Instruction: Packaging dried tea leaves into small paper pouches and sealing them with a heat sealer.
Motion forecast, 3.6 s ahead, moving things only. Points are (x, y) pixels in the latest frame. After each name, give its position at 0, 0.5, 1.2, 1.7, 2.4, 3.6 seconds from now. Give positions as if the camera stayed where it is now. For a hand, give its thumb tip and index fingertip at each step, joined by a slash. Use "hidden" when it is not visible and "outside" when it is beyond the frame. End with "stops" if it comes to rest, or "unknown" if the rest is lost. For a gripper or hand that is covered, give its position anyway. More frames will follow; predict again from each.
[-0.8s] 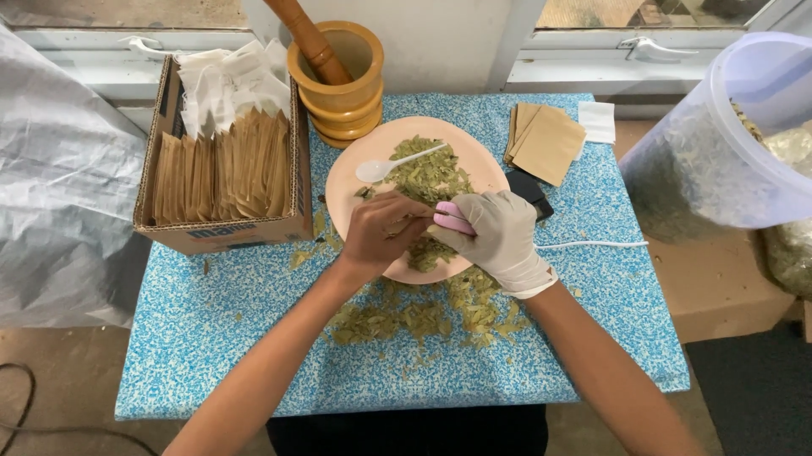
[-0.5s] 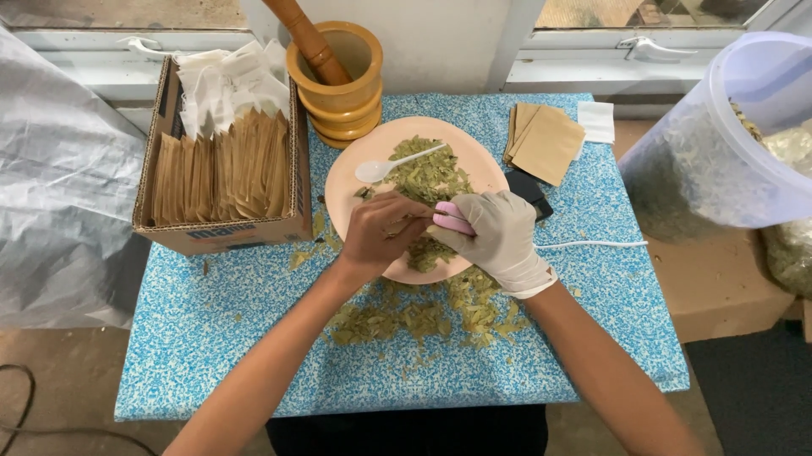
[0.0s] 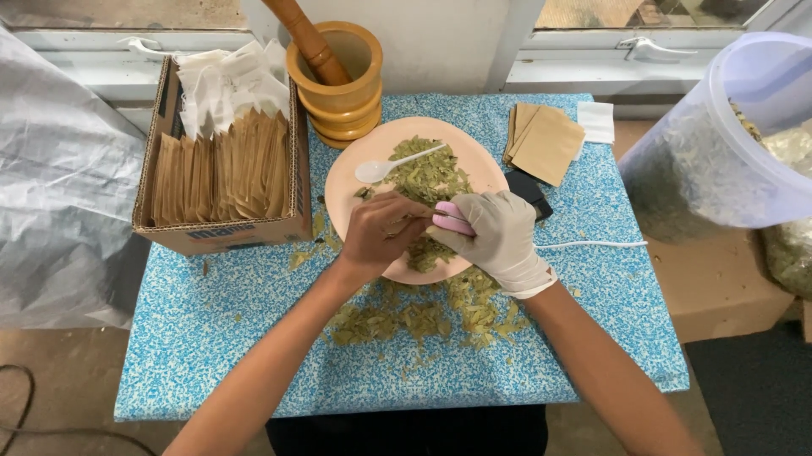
pink heat sealer: (457, 219) (476, 212) (583, 187) (580, 212) (605, 247) (605, 247)
brown paper pouch: (425, 215) (429, 221) (434, 212) (435, 210) (428, 213) (325, 158)
left hand: (429, 216)/(432, 211) (426, 215)/(429, 207) (417, 207)/(418, 204) (416, 207)/(416, 202) (417, 208)/(419, 195) (302, 188)/(294, 143)
right hand: (432, 229)/(454, 207) (443, 224)/(474, 189) (546, 178)/(590, 163) (550, 199)/(591, 187) (529, 201)/(547, 177) (354, 139)/(355, 106)

